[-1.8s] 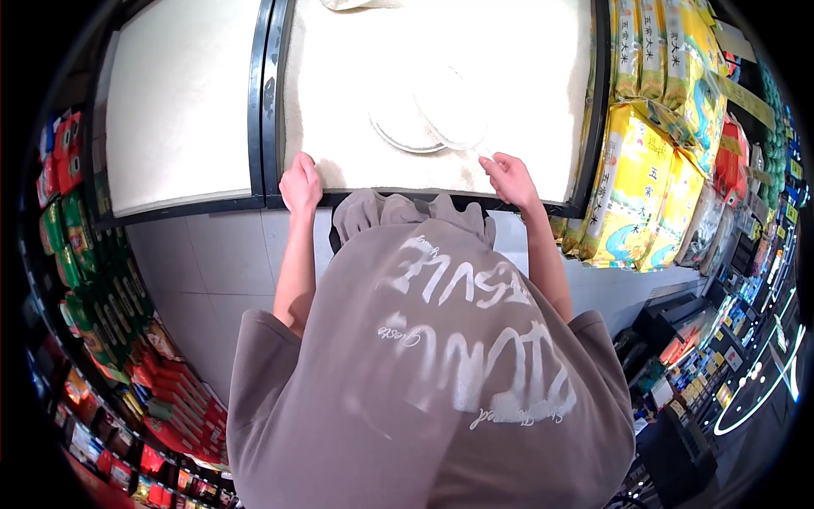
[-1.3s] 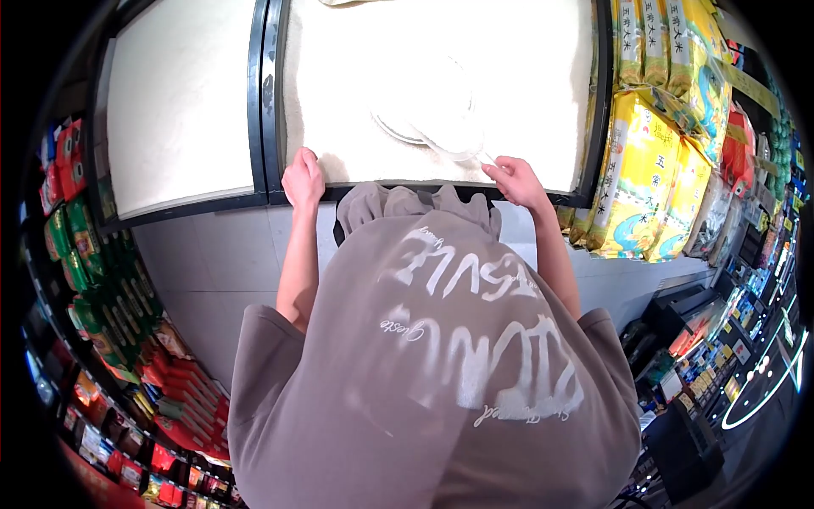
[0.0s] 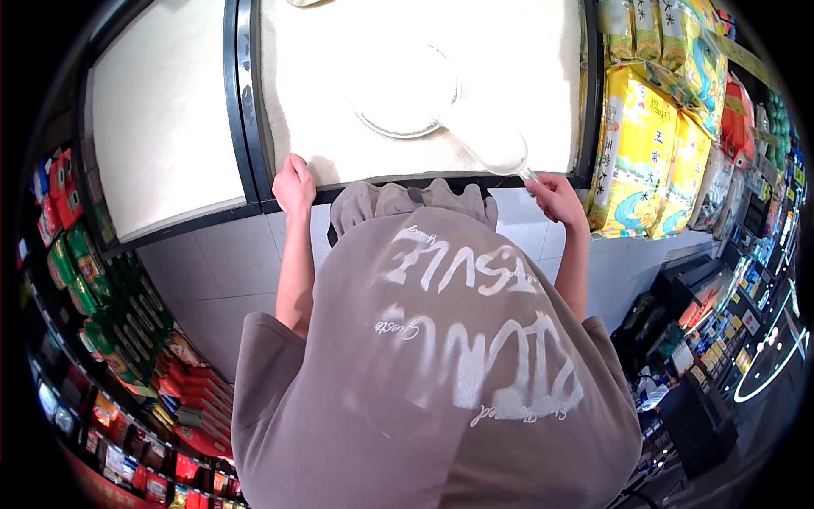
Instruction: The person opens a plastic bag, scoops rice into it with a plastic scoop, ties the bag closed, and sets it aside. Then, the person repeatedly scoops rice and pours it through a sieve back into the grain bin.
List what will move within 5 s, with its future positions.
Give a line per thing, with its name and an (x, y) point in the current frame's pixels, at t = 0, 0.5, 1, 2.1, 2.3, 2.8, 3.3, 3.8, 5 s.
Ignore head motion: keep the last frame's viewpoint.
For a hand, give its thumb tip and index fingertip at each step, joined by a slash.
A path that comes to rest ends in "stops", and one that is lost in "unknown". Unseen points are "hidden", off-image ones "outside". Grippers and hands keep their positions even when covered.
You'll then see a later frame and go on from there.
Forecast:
clear plastic scoop: (490, 141) (491, 133) (480, 145) (465, 121) (468, 112) (540, 126) (508, 99) (501, 88) (453, 145)
left hand: (294, 157)/(301, 166) (294, 157)/(301, 165) (294, 157)/(301, 166) (294, 157)/(301, 166) (294, 157)/(301, 166) (299, 164)/(294, 159) (336, 199)/(345, 202) (392, 203)/(368, 191) (290, 157)/(295, 161)
right hand: (525, 183)/(537, 198) (528, 173)/(542, 190) (519, 182)/(531, 195) (489, 161)/(504, 172) (495, 157)/(512, 161) (545, 156)/(551, 172) (519, 127)/(528, 140) (535, 130)/(540, 145) (501, 180)/(512, 188)

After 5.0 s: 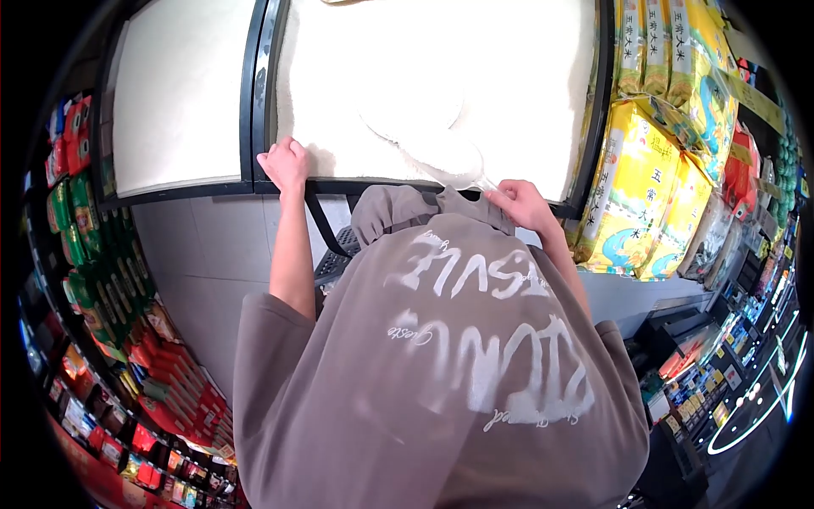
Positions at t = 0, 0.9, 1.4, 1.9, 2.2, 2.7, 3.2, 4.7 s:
clear plastic scoop: (445, 155) (472, 128) (471, 161) (484, 147) (471, 139) (539, 143) (490, 120) (466, 86)
right hand: (487, 195)/(498, 206) (505, 168)/(519, 185) (511, 197)/(524, 212) (517, 185)/(529, 204) (506, 177)/(521, 194) (545, 174)/(547, 190) (504, 143)/(514, 161) (494, 143)/(503, 154)

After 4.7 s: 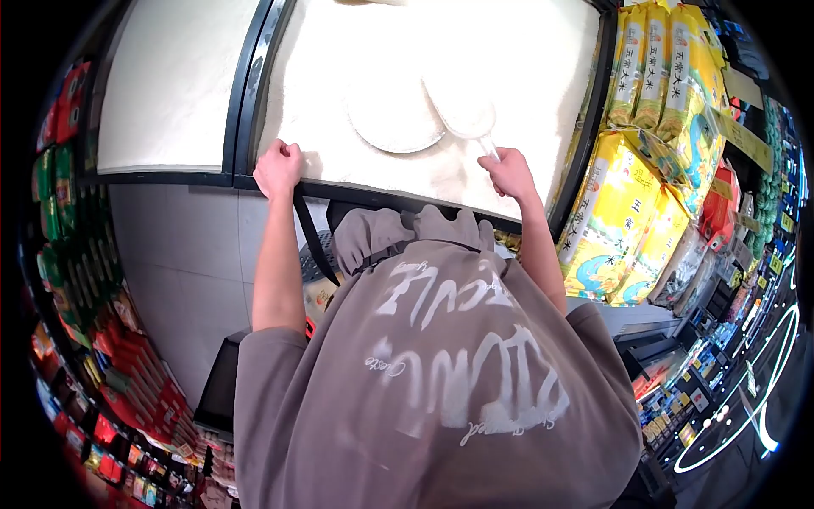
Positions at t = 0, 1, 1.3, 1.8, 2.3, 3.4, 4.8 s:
clear plastic scoop: (462, 102) (433, 110) (430, 109) (428, 133) (440, 124) (460, 131) (463, 124)
right hand: (481, 162)/(489, 174) (461, 161)/(470, 174) (458, 161)/(467, 173) (465, 182)/(474, 190) (473, 179)/(479, 187) (493, 186)/(501, 198) (492, 179)/(500, 190)

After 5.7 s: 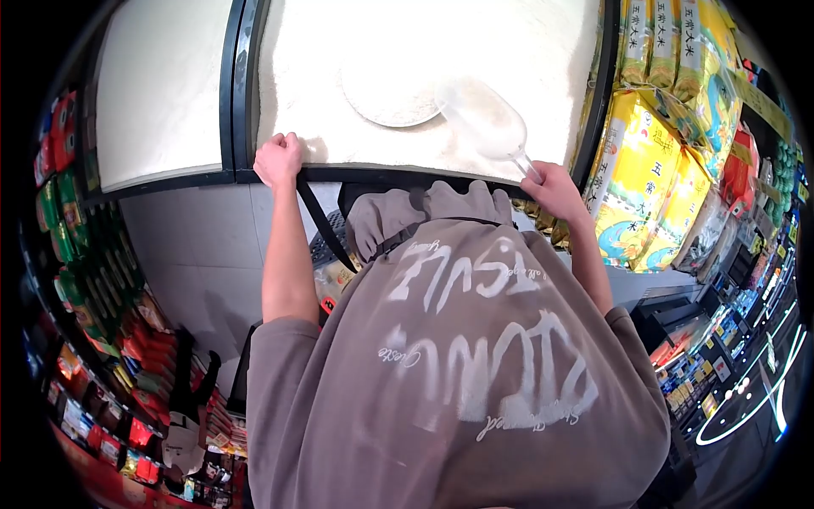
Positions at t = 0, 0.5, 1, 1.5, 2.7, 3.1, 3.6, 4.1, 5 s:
clear plastic scoop: (486, 120) (483, 84) (493, 70) (548, 133) (485, 93) (463, 85) (448, 88) (442, 85) (437, 88)
left hand: (287, 137)/(286, 147) (287, 137)/(284, 146) (287, 135)/(284, 144) (286, 135)/(284, 146) (287, 135)/(283, 145) (287, 135)/(284, 144) (289, 140)/(302, 138) outside outside
right hand: (526, 182)/(534, 187) (501, 159)/(518, 169) (515, 139)/(531, 142) (553, 174)/(561, 189) (506, 145)/(510, 159) (491, 134)/(494, 161) (476, 134)/(482, 161) (468, 137)/(473, 165) (458, 142)/(476, 162)

